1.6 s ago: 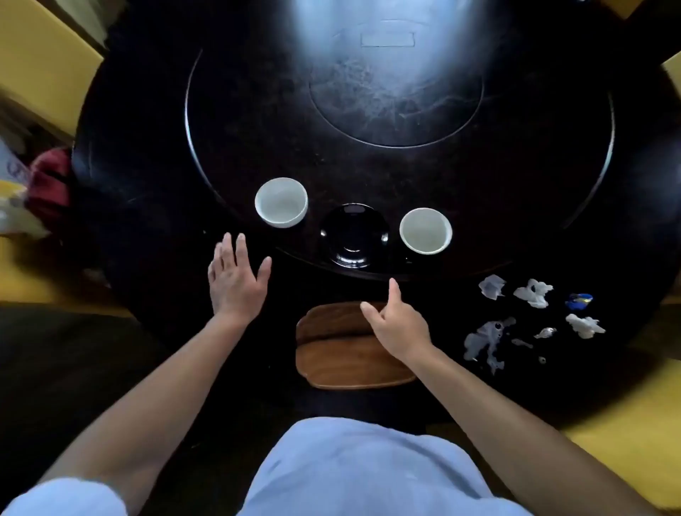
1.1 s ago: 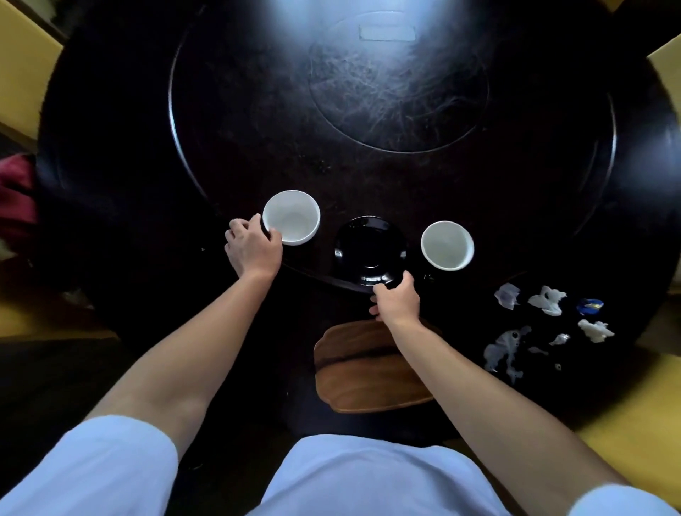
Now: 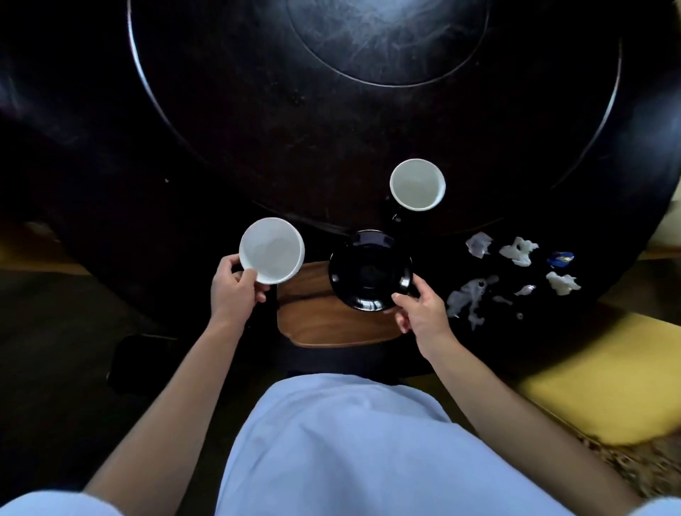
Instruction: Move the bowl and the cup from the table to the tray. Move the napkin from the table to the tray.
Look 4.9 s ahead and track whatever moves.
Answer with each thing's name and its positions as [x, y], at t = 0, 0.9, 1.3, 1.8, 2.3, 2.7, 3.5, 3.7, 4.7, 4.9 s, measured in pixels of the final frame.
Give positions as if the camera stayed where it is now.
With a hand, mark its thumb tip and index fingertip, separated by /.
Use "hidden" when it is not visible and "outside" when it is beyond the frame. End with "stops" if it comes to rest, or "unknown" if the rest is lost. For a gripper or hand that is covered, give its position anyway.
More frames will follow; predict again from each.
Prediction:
white bowl: [271, 251] [302, 284] stops
black saucer: [370, 270] [382, 285] [381, 286] [377, 292] stops
black cup with white inside: [416, 187] [416, 187] [416, 187] [416, 187] [416, 187] [422, 192] [388, 275] stops
left hand: [249, 273]/[248, 260] [281, 300]/[275, 287] [280, 297]/[275, 287] [292, 228]/[281, 205] [322, 194]/[308, 160] [322, 193]/[307, 160] [322, 193]/[308, 161] [323, 194]/[309, 161] [327, 195]/[313, 162] [358, 188]/[350, 168]
right hand: [394, 298]/[398, 273] [409, 304]/[416, 294] [408, 303]/[414, 300] [411, 249]/[414, 249] [407, 217]/[397, 221] [422, 216]/[415, 226] [399, 304]/[395, 315] [395, 302]/[392, 313] [413, 316]/[410, 314] [478, 305]/[475, 298]

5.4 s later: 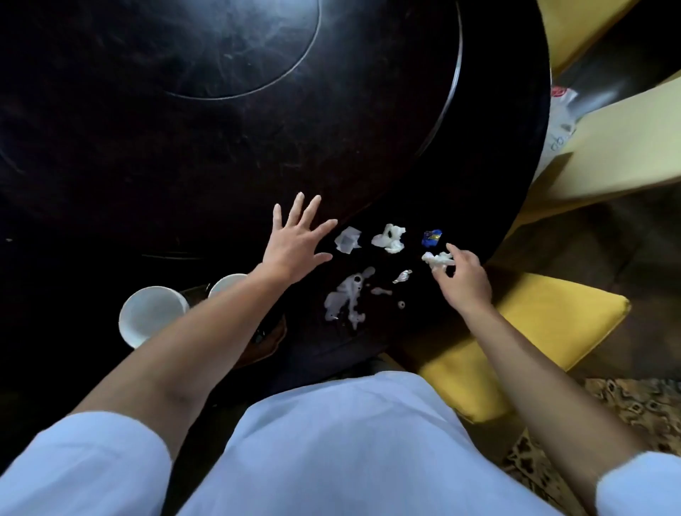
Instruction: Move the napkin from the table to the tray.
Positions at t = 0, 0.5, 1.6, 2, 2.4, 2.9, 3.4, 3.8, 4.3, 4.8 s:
crumpled white napkin: [389, 238] [389, 238] [389, 238] [389, 238] [394, 239] [390, 247] [361, 237] [327, 259] [278, 283] [159, 372]
crumpled cream napkin: [437, 260] [432, 263] [434, 268] [412, 275] [409, 277] [450, 247] [429, 250] [433, 259] [381, 279] [268, 365]
translucent white wrapper: [348, 239] [350, 241] [351, 239] [366, 228] [362, 231] [357, 234] [353, 238] [315, 251] [253, 281] [123, 379]
blue wrapper: [431, 237] [431, 237] [431, 237] [431, 237] [431, 237] [431, 237] [430, 234] [439, 237] [383, 250] [257, 340]
small silver wrapper: [402, 277] [402, 277] [402, 277] [402, 277] [403, 278] [441, 246] [424, 242] [393, 262] [340, 296] [262, 345]
left hand: [332, 254]/[333, 217] [331, 253]/[342, 245] [344, 246]/[345, 249] [355, 234]/[353, 237] [388, 227]/[382, 230] [383, 242]/[382, 240] [360, 241]/[362, 227] [325, 262]/[324, 254] [270, 291]/[262, 272] [141, 392]/[134, 371]
right hand: [438, 267]/[450, 247] [435, 272]/[437, 259] [434, 275]/[438, 267] [415, 279]/[415, 269] [410, 279]/[412, 272] [446, 250]/[450, 244] [428, 249]/[434, 246] [434, 248]/[441, 251] [378, 264]/[387, 267] [261, 348]/[274, 353]

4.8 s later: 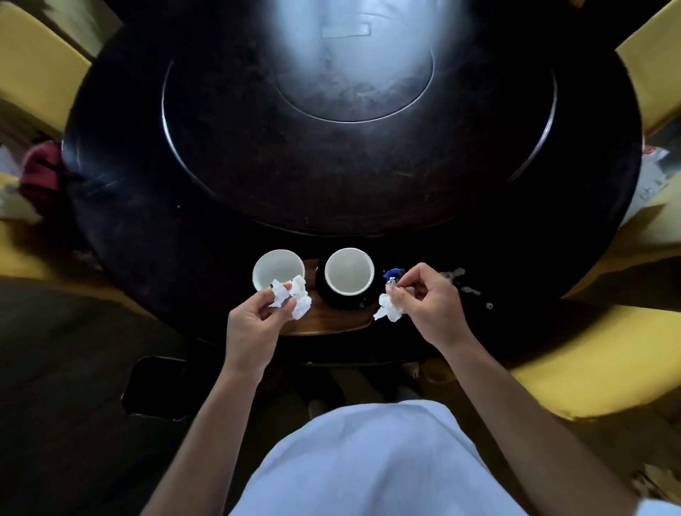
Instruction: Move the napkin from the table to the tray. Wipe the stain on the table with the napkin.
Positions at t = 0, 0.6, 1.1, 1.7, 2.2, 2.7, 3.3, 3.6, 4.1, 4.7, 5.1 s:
crumpled white napkin: [300, 298] [264, 317] [268, 308] [268, 310] [268, 309] [272, 311] [265, 310] [266, 312] [272, 277] [464, 287] [505, 291]
crumpled cream napkin: [388, 307] [338, 317] [318, 308] [300, 322] [303, 317] [301, 320] hidden hidden hidden [302, 319] [302, 319]
translucent white wrapper: [280, 293] [254, 311] [262, 307] hidden hidden hidden [282, 318] [284, 321] [281, 320] stops
blue wrapper: [394, 273] [341, 287] [323, 282] [311, 301] stops
small silver wrapper: [390, 285] hidden hidden hidden [298, 303] stops
left hand: [294, 302]/[290, 287] [261, 318]/[260, 306] [265, 313]/[263, 301] [268, 317]/[271, 307] [266, 320]/[269, 306] [270, 322]/[270, 311] [265, 325]/[259, 297] [260, 314]/[260, 306] [264, 288]/[266, 275] [378, 209]/[382, 187] [405, 204]/[404, 184]
right hand: [390, 287]/[400, 293] [339, 297]/[348, 303] [324, 290]/[330, 294] [309, 311]/[310, 308] [301, 320]/[313, 305] [305, 321]/[311, 317] [276, 322]/[286, 306] [289, 317]/[294, 315] [268, 278]/[268, 281] [464, 288]/[470, 281] [506, 294]/[512, 295]

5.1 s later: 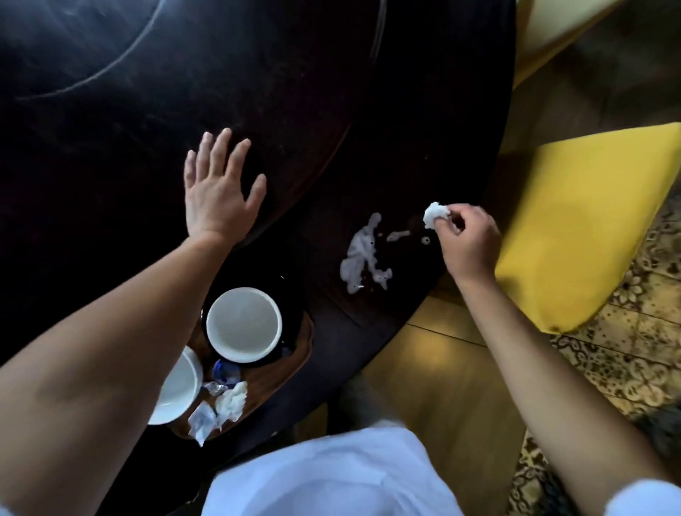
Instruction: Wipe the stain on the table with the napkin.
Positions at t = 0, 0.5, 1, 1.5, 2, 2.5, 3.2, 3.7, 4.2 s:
crumpled white napkin: [436, 215] [429, 229] [417, 240] [414, 176] [402, 238] [385, 206] [351, 278] [396, 181] [405, 227]
right hand: [440, 220]/[446, 215] [434, 232]/[432, 220] [425, 238]/[420, 227] [419, 175]/[414, 166] [407, 239]/[404, 225] [390, 205]/[389, 197] [366, 282]/[354, 273] [404, 179]/[403, 170] [410, 228]/[413, 217]

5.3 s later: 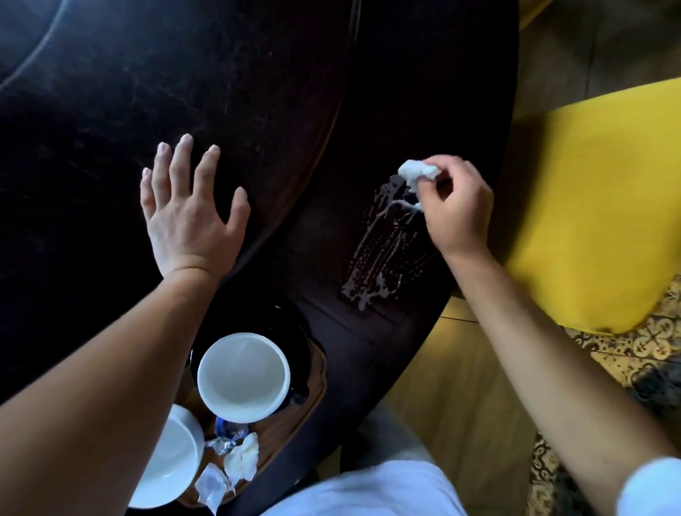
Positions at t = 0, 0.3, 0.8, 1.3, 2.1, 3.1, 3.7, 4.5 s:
crumpled white napkin: [418, 174] [375, 209] [358, 294] [410, 172] [405, 216] [410, 230] [388, 271] [402, 255]
right hand: [427, 177]/[428, 167] [387, 212]/[382, 200] [377, 298]/[364, 284] [419, 180]/[413, 162] [415, 215]/[410, 201] [420, 230]/[414, 216] [404, 273]/[387, 256] [416, 257]/[407, 244]

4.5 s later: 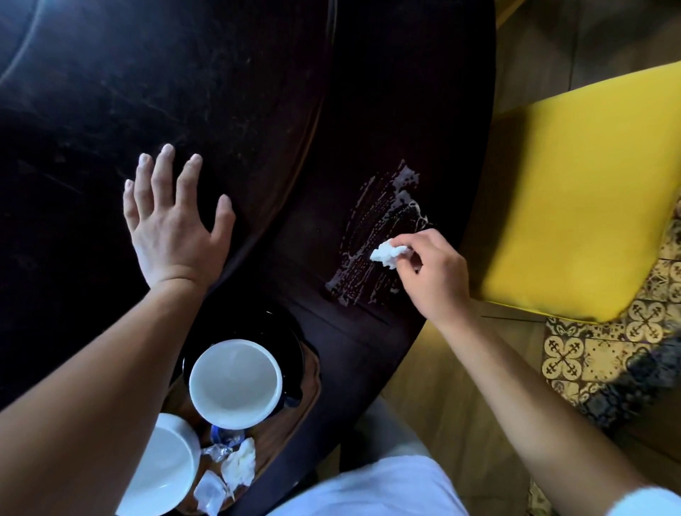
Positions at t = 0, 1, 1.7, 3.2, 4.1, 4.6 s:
crumpled white napkin: [389, 254] [426, 180] [399, 211] [414, 205] [397, 226] [450, 124]
right hand: [403, 256]/[394, 243] [425, 184]/[437, 176] [410, 219]/[408, 209] [421, 205]/[420, 194] [406, 227]/[402, 215] [453, 122]/[452, 118]

